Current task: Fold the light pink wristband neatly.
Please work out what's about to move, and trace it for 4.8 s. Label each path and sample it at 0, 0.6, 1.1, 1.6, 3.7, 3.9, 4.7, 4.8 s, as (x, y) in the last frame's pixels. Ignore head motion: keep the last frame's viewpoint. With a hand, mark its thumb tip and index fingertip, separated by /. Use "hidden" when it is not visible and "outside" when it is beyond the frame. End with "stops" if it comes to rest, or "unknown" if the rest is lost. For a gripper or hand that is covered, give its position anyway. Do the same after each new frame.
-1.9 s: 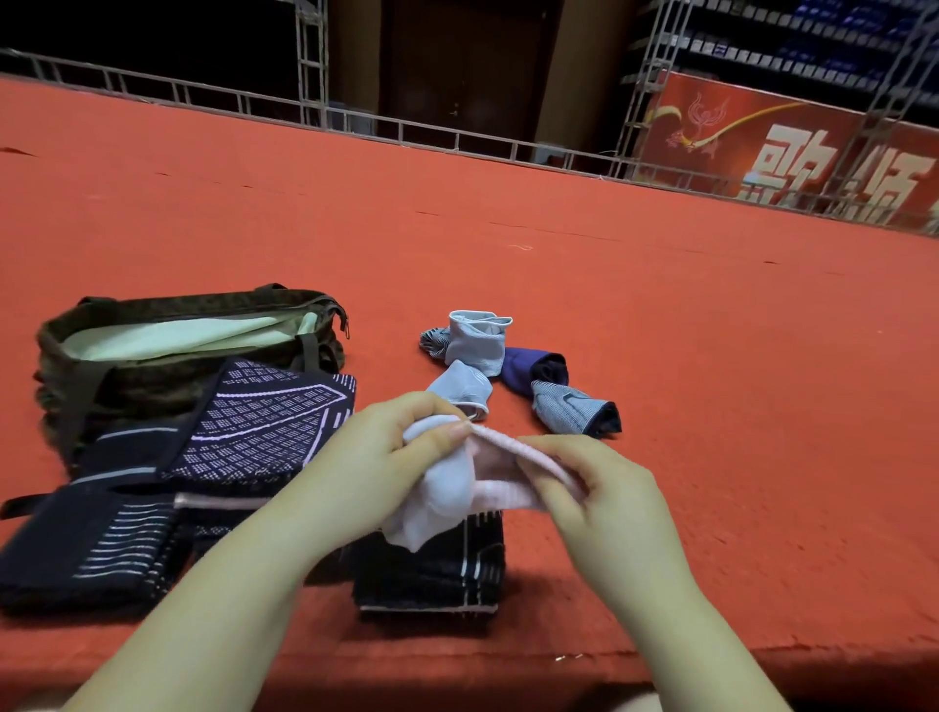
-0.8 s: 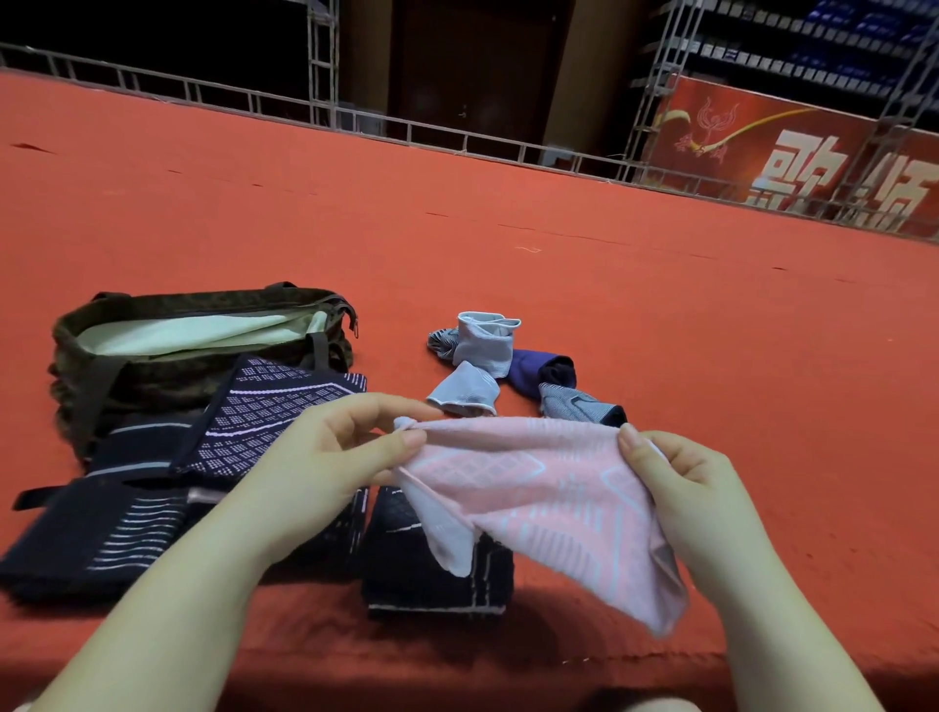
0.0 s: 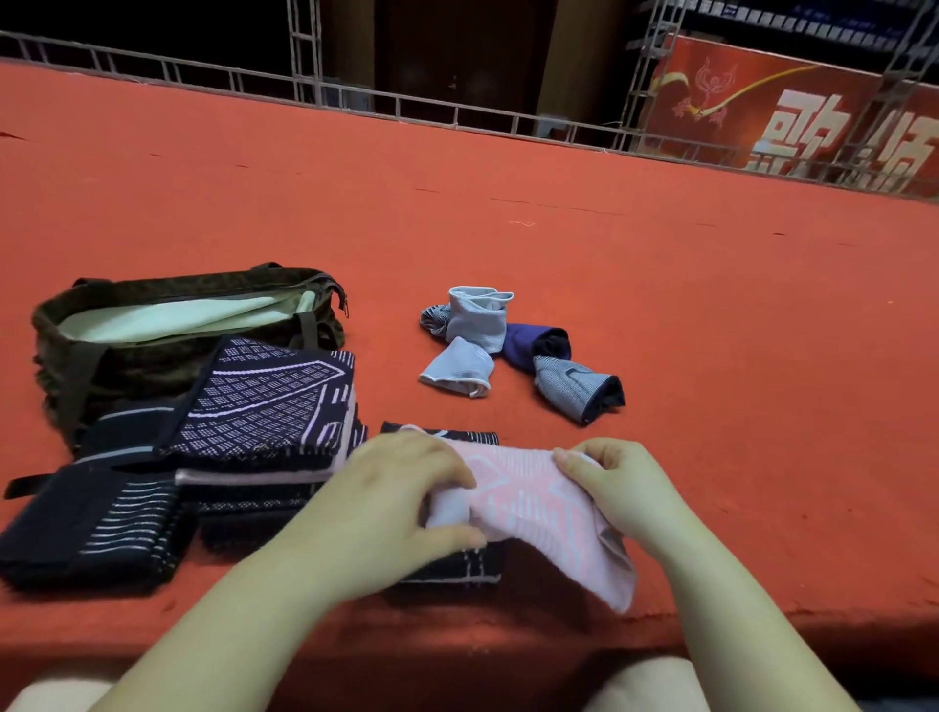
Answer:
light pink wristband: (531, 502) (513, 484) (523, 471) (553, 460) hidden (629, 548) (661, 569) (659, 574)
left hand: (486, 540)/(474, 495) (445, 430)/(463, 419) (436, 398)/(417, 404) (440, 390)/(400, 363) unknown
right hand: (554, 452)/(561, 480) (536, 470)/(534, 485) (588, 405)/(576, 436) (600, 405)/(592, 431) unknown

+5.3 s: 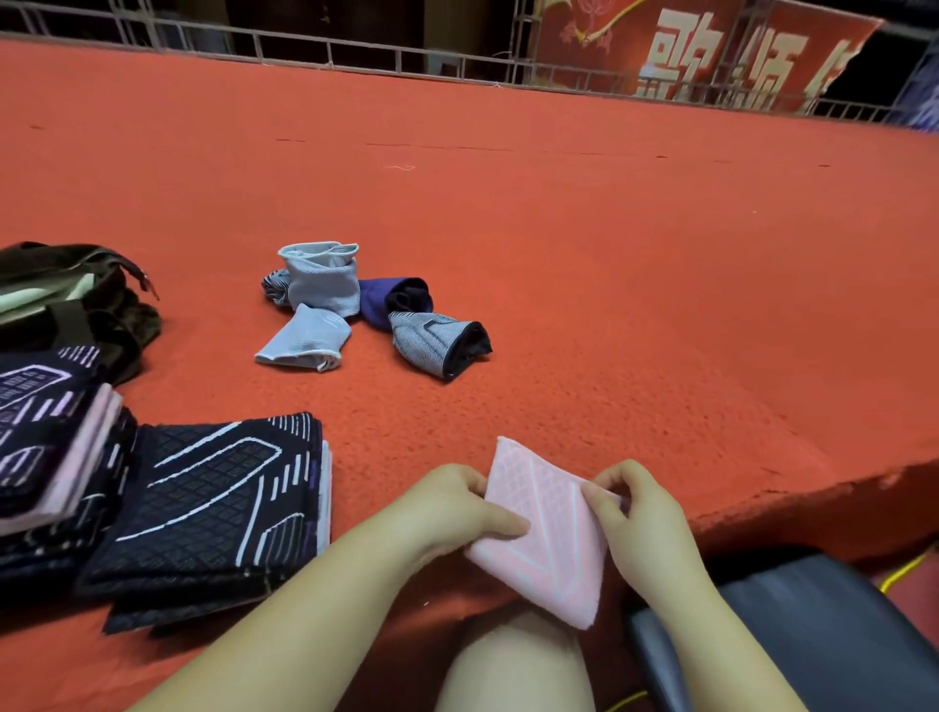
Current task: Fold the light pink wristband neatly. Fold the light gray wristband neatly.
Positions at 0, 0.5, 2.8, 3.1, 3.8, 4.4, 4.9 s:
light pink wristband: (543, 529) (416, 444) (285, 475) stops
light gray wristband: (305, 339) (305, 339) (305, 339) (307, 334) (301, 362) (285, 335) (293, 338)
left hand: (519, 524)/(508, 510) (369, 419)/(412, 398) unknown
right hand: (590, 487)/(595, 498) (439, 438)/(454, 426) (316, 378)/(318, 364) (303, 361)/(321, 349) (318, 323)/(319, 339) (294, 323)/(290, 301) unknown

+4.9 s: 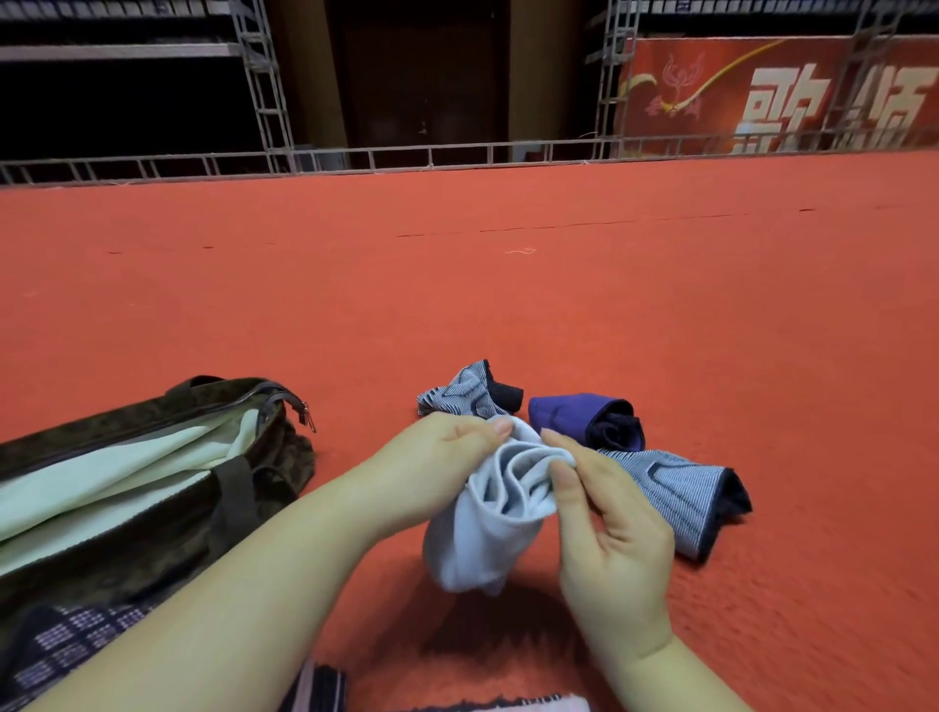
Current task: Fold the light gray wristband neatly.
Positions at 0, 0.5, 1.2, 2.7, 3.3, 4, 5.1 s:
light gray wristband: (491, 506) (480, 484) (474, 513) (508, 446) (503, 476) (491, 504) (490, 529)
left hand: (520, 415)/(526, 469) (483, 399)/(471, 448) (501, 428)/(504, 468) (363, 338)/(381, 393) (481, 527)/(477, 452) (495, 509)/(473, 486) (517, 435)/(507, 446)

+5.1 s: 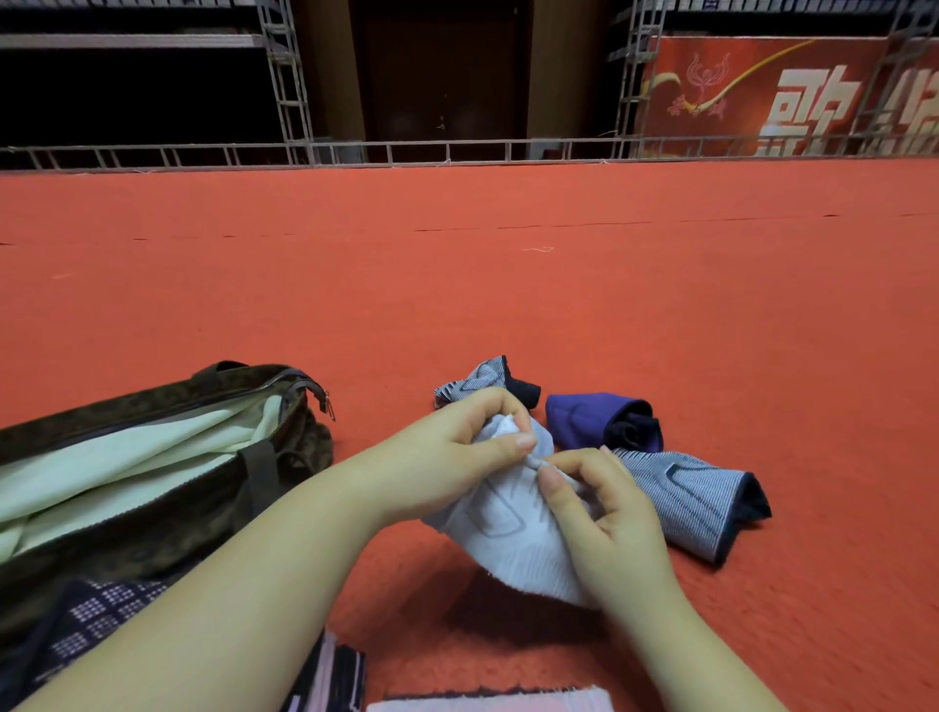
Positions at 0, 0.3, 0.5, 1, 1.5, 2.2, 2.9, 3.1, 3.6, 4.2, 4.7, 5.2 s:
light gray wristband: (521, 521) (529, 522) (537, 515) (528, 491) (500, 443) (651, 422) outside outside outside hidden outside outside
left hand: (544, 431)/(533, 441) (542, 460)/(516, 444) (529, 432)/(516, 417) (453, 359)/(463, 381) (363, 325)/(368, 343) (482, 267)/(470, 288) outside outside unknown
right hand: (538, 471)/(526, 471) (575, 458)/(556, 483) (605, 448)/(584, 468) (587, 457)/(579, 471) (600, 442)/(593, 449) (845, 404)/(834, 427) outside outside outside unknown

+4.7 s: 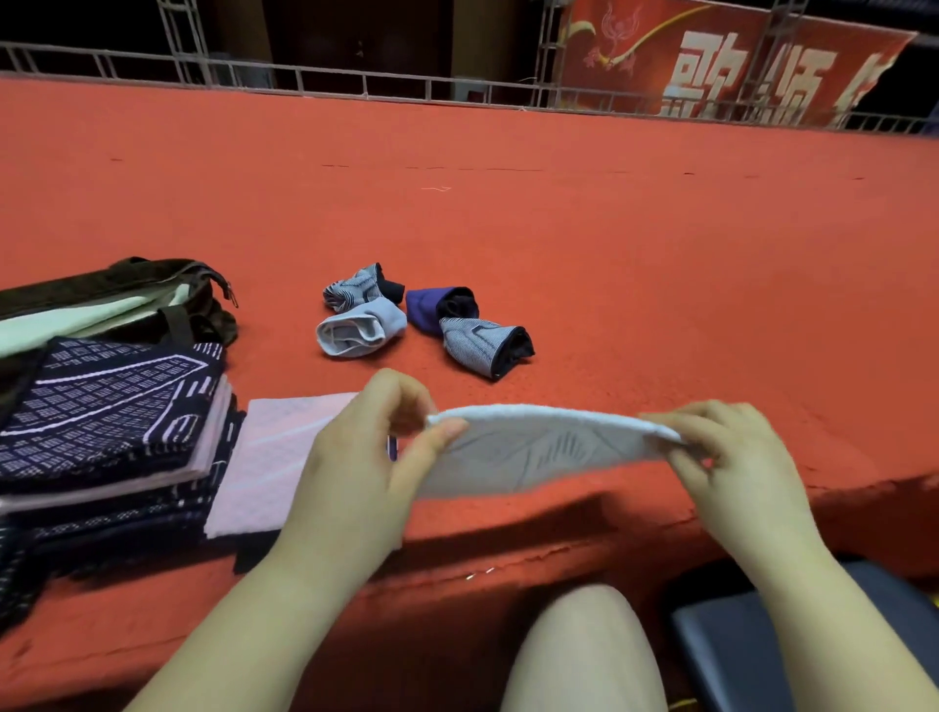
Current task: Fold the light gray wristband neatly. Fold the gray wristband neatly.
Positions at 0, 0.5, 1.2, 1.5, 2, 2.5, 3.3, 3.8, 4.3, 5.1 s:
light gray wristband: (543, 448) (520, 502) (561, 524) (594, 512) (578, 514) (544, 544) (331, 433) (329, 439) (332, 460) (266, 423)
left hand: (462, 419)/(438, 420) (487, 572)/(513, 494) (503, 553)/(498, 539) (550, 521)/(537, 494) (547, 505)/(525, 477) (578, 506)/(559, 488) (243, 425)/(213, 389) unknown
right hand: (664, 450)/(644, 434) (510, 614)/(502, 488) (569, 598)/(564, 576) (594, 504)/(596, 491) (609, 483)/(636, 447) (555, 513)/(591, 504) (323, 374)/(347, 322) (303, 409)/(309, 362) (328, 451)/(321, 390) (466, 352)/(503, 306)

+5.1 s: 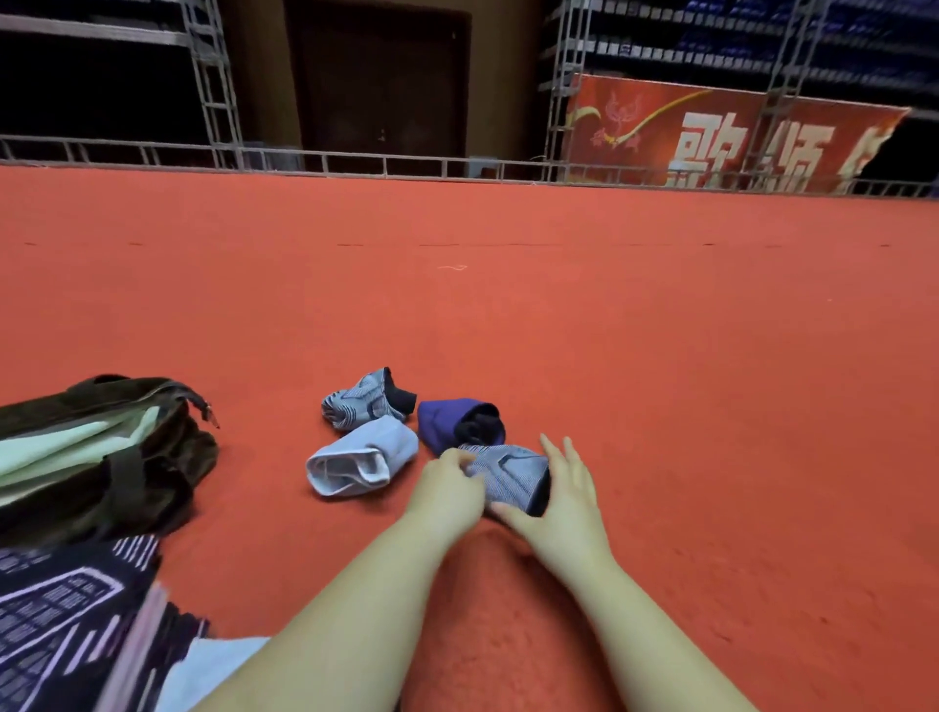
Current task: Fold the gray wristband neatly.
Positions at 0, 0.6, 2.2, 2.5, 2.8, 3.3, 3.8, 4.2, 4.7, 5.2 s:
gray and black patterned wristband: (509, 477) (520, 510) (500, 456) (508, 463) (516, 471) (530, 485) (529, 535) (539, 520) (518, 502) (531, 555)
left hand: (476, 479)/(474, 457) (511, 475)/(495, 480) (389, 398)/(427, 424) unknown
right hand: (493, 498)/(537, 433) (536, 456)/(532, 469) (614, 441)/(592, 446) unknown

